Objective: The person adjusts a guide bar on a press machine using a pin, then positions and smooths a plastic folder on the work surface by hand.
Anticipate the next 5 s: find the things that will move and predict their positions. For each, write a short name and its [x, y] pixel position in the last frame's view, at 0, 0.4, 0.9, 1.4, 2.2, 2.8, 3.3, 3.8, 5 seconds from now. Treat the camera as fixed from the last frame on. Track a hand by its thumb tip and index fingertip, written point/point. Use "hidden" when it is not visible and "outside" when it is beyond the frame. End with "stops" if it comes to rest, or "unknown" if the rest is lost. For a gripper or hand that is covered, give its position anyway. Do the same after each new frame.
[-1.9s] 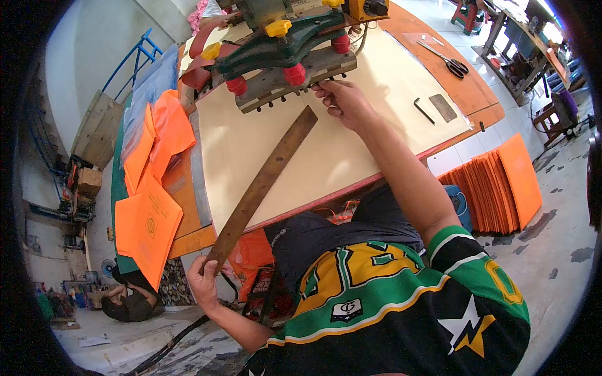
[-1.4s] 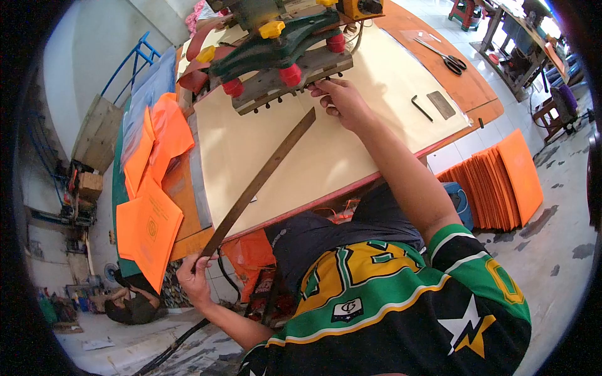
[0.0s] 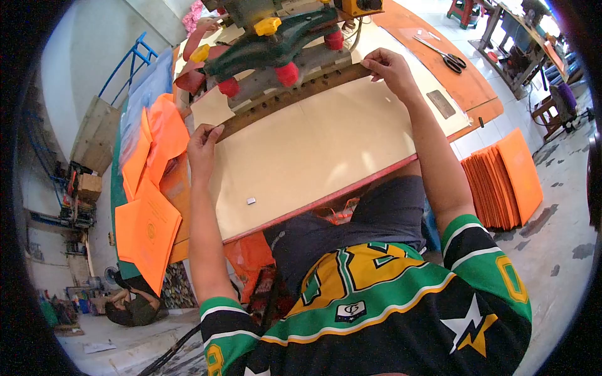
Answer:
right hand: [364, 60]/[366, 64] [368, 55]/[368, 56] [369, 58]/[370, 58] [370, 58]/[374, 55] [320, 90]/[318, 92] [319, 90]/[314, 92] [316, 90]/[313, 94] [319, 87]/[315, 93] [313, 93]/[312, 93]

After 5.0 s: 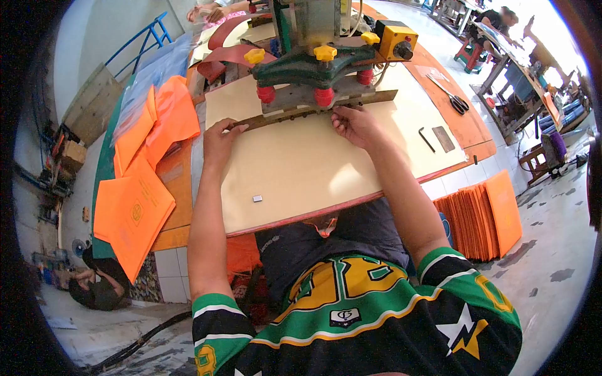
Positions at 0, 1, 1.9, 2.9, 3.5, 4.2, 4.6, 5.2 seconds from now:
black L-shaped hex key: [426, 140] [426, 140] [426, 140] [426, 140] [387, 117] [338, 120] stops
right hand: [335, 109]/[335, 108] [337, 107]/[335, 110] [335, 107]/[334, 109] [390, 119]/[396, 116] [391, 119]/[393, 122] [346, 127]/[349, 123] [344, 132]/[344, 125] [342, 128]/[347, 120]

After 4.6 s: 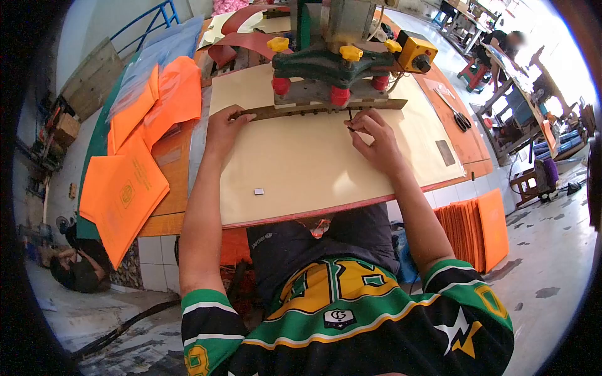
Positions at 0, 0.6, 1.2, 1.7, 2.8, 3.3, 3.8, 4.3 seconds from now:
black L-shaped hex key: [351, 119] [352, 118] [354, 117] [355, 123] [352, 119] [352, 119] [312, 132] [292, 124]
right hand: [354, 134]/[355, 128] [353, 130]/[358, 123] [357, 119]/[358, 122] [360, 124]/[353, 130] [354, 123]/[358, 114] [356, 119]/[355, 115] [320, 139]/[319, 130] [301, 129]/[298, 129]

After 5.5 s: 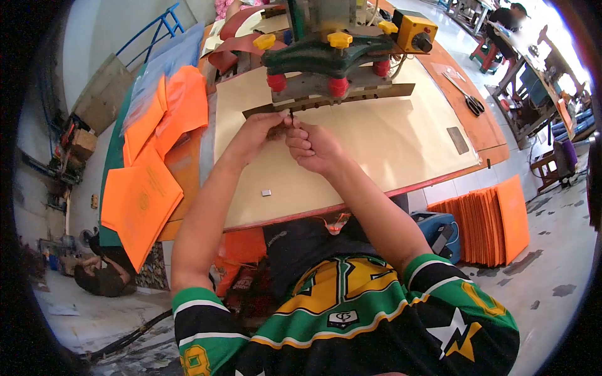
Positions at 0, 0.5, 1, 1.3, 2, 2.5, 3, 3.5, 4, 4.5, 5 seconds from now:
left hand: [283, 111]/[292, 122] [291, 112]/[294, 120] stops
right hand: [295, 120]/[291, 120] [294, 131]/[302, 132] [292, 126]/[287, 134] [297, 121]/[288, 135] [289, 126]/[288, 138] [296, 124]/[301, 135] [286, 133]/[287, 140] [291, 128]/[304, 130] [289, 130]/[301, 138] [294, 125]/[289, 139] [299, 122]/[294, 136]

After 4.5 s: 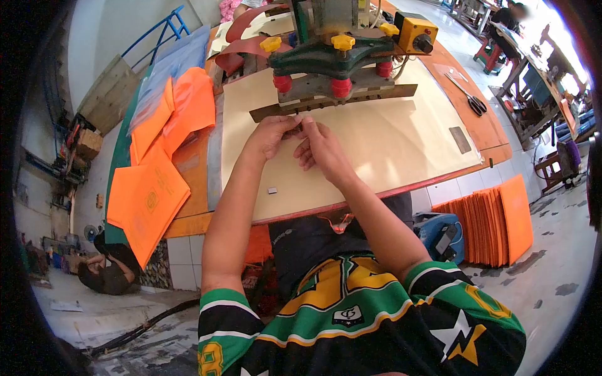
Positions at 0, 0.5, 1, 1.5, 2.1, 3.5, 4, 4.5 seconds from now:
black L-shaped hex key: [301, 127] [300, 126] [301, 119] [326, 116] [323, 120] stops
left hand: [297, 118]/[304, 123] [299, 116]/[303, 125] [299, 119]/[301, 130] [330, 117]/[333, 126] [319, 112]/[328, 120] [324, 111]/[328, 120] [311, 105]/[329, 119] [313, 103]/[333, 121]
right hand: [300, 125]/[294, 139] [305, 122]/[299, 135] [300, 128]/[298, 141] [334, 129]/[337, 136] [324, 119]/[321, 128] [325, 127]/[335, 134] [340, 115]/[326, 137] [351, 118]/[346, 131]

